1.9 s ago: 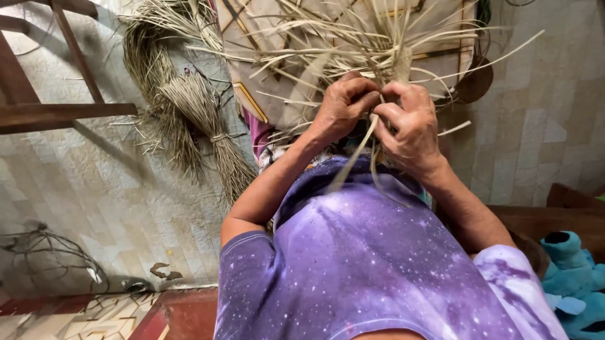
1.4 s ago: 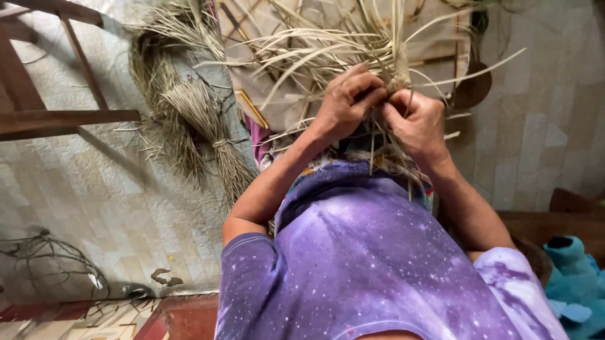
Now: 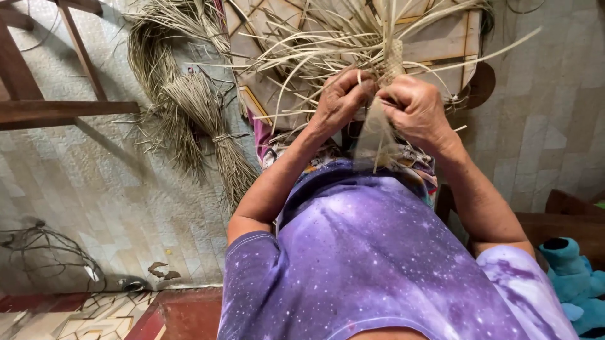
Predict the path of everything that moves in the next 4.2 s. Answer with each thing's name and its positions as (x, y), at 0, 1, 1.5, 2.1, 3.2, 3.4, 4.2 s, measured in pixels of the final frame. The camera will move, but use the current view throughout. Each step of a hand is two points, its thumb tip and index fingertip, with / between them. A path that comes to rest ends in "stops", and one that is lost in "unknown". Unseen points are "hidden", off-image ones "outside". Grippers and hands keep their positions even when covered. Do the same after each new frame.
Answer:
left hand: (372, 82)/(374, 81) (383, 87)/(382, 87) (374, 90)/(370, 96) (379, 99)/(382, 95) (389, 92)/(387, 93) (388, 94)/(377, 102) (389, 95)/(392, 84)
right hand: (377, 107)/(376, 99) (399, 105)/(388, 95) (386, 84)/(384, 74) (365, 82)/(372, 79) (402, 109)/(392, 100) (395, 97)/(384, 84) (389, 88)/(389, 81)

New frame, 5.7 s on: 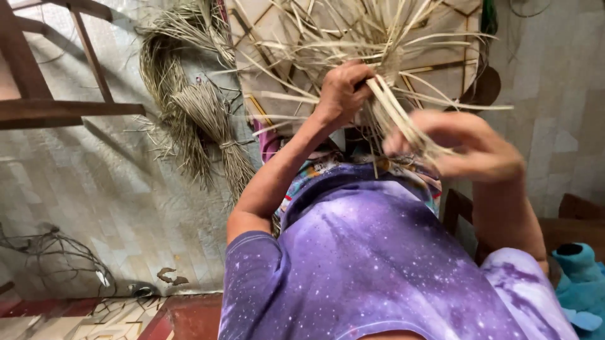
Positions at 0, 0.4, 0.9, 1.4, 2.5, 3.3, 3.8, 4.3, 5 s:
partly woven straw piece with loose strands: (384, 62) (385, 68) (379, 73) (379, 73) (375, 68) (385, 77) (382, 83) (378, 84) (376, 79)
left hand: (376, 82)/(375, 82) (383, 88)/(372, 76) outside/(297, 24) (352, 98)/(349, 86) (371, 84)/(363, 95) (342, 84)/(348, 91) (361, 107)/(354, 96) (363, 116)/(360, 118) (356, 108)/(356, 107)
right hand: (432, 168)/(400, 150) (374, 107)/(387, 129) (373, 110)/(396, 126) (368, 107)/(378, 128) (370, 93)/(377, 96) (391, 91)/(402, 87) (389, 96)/(401, 89) (387, 98)/(400, 92) (384, 97)/(394, 90)

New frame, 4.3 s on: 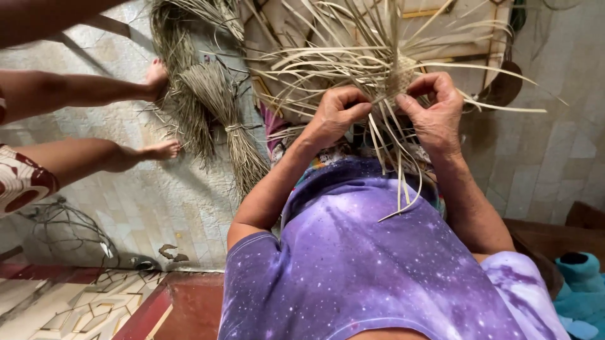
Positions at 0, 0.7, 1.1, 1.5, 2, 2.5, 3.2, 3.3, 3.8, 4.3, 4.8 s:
partly woven straw piece with loose strands: (393, 74) (392, 68) (394, 71) (391, 65) (400, 65) (405, 75) (406, 79) (406, 79) (402, 71) (395, 64) (407, 74)
left hand: (374, 107)/(371, 109) (368, 97)/(369, 97) (368, 97)/(374, 98) (380, 99)/(388, 97) (386, 89)/(392, 86) (383, 96)/(387, 98) (386, 100)/(387, 100) (388, 101)/(386, 103) (383, 100)/(379, 104) (383, 95)/(390, 90) (389, 97)/(387, 101)
right hand: (401, 89)/(417, 83) (399, 88)/(411, 81) (399, 90)/(410, 83) (378, 94)/(375, 88) (385, 107)/(388, 108) (389, 113)/(401, 102) (397, 118)/(396, 118) (400, 121)/(393, 125) (406, 107)/(402, 78) (386, 89)/(388, 80) (399, 125)/(401, 121)

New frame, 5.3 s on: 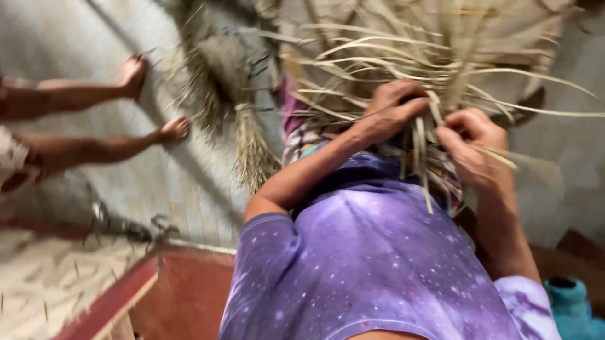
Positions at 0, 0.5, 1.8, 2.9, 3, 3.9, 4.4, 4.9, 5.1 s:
partly woven straw piece with loose strands: (446, 81) (435, 81) (434, 83) (441, 81) (441, 80) (438, 83) (441, 82) (443, 77) (435, 80)
right hand: (441, 129)/(442, 128) (442, 94)/(451, 69) (428, 104)/(432, 100) (430, 103)/(432, 98) (431, 103)/(433, 98) (426, 104)/(428, 103) (433, 106)/(433, 104) (437, 98)/(445, 93) (428, 110)/(431, 106)

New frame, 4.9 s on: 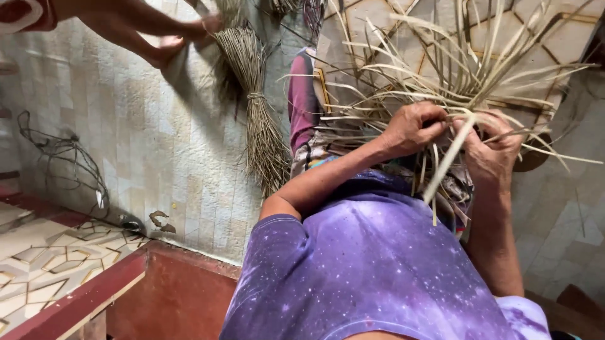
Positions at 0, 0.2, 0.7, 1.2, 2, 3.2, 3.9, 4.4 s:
partly woven straw piece with loose strands: (463, 106) (457, 106) (474, 114) (473, 113) (465, 101) (486, 74) (474, 81) (473, 78)
left hand: (446, 126)/(448, 122) (443, 119)/(441, 127) (463, 131)/(458, 140) (462, 132)/(457, 133) (451, 127)/(457, 119) (480, 91)/(468, 97) (469, 89)/(455, 97) (375, 28)/(348, 21)
right hand: (457, 123)/(465, 119) (448, 131)/(451, 127) (474, 145)/(477, 142) (472, 140)/(464, 134) (467, 117)/(457, 115) (497, 127)/(504, 128) (444, 126)/(437, 132) (474, 110)/(490, 106)

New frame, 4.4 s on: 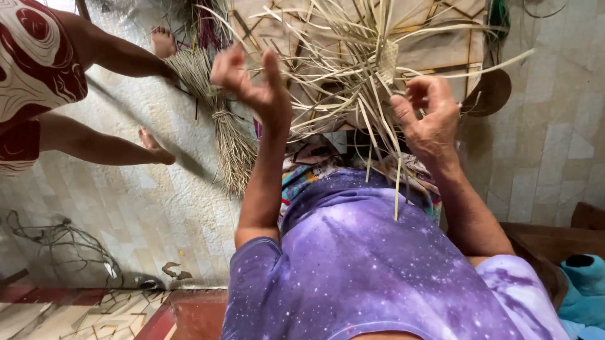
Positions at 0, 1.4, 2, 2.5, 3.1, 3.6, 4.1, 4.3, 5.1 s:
partly woven straw piece with loose strands: (380, 64) (356, 73) (347, 74) (374, 69) (375, 71) (376, 73) (372, 75) (371, 75) (384, 77)
left hand: (270, 50)/(243, 51) (355, 88)/(348, 88) (350, 92)/(345, 87) (367, 78)/(361, 89) (347, 134)/(339, 149) (358, 95)/(350, 102) (354, 107)/(354, 107) (355, 106)/(356, 104) (368, 106)/(369, 110)
right hand: (392, 95)/(407, 85) (355, 97)/(367, 98) (348, 91)/(355, 90) (301, 171)/(302, 167) (375, 91)/(387, 90) (377, 96)/(389, 94) (374, 96)/(384, 94) (374, 97)/(383, 94) (362, 100)/(362, 98)

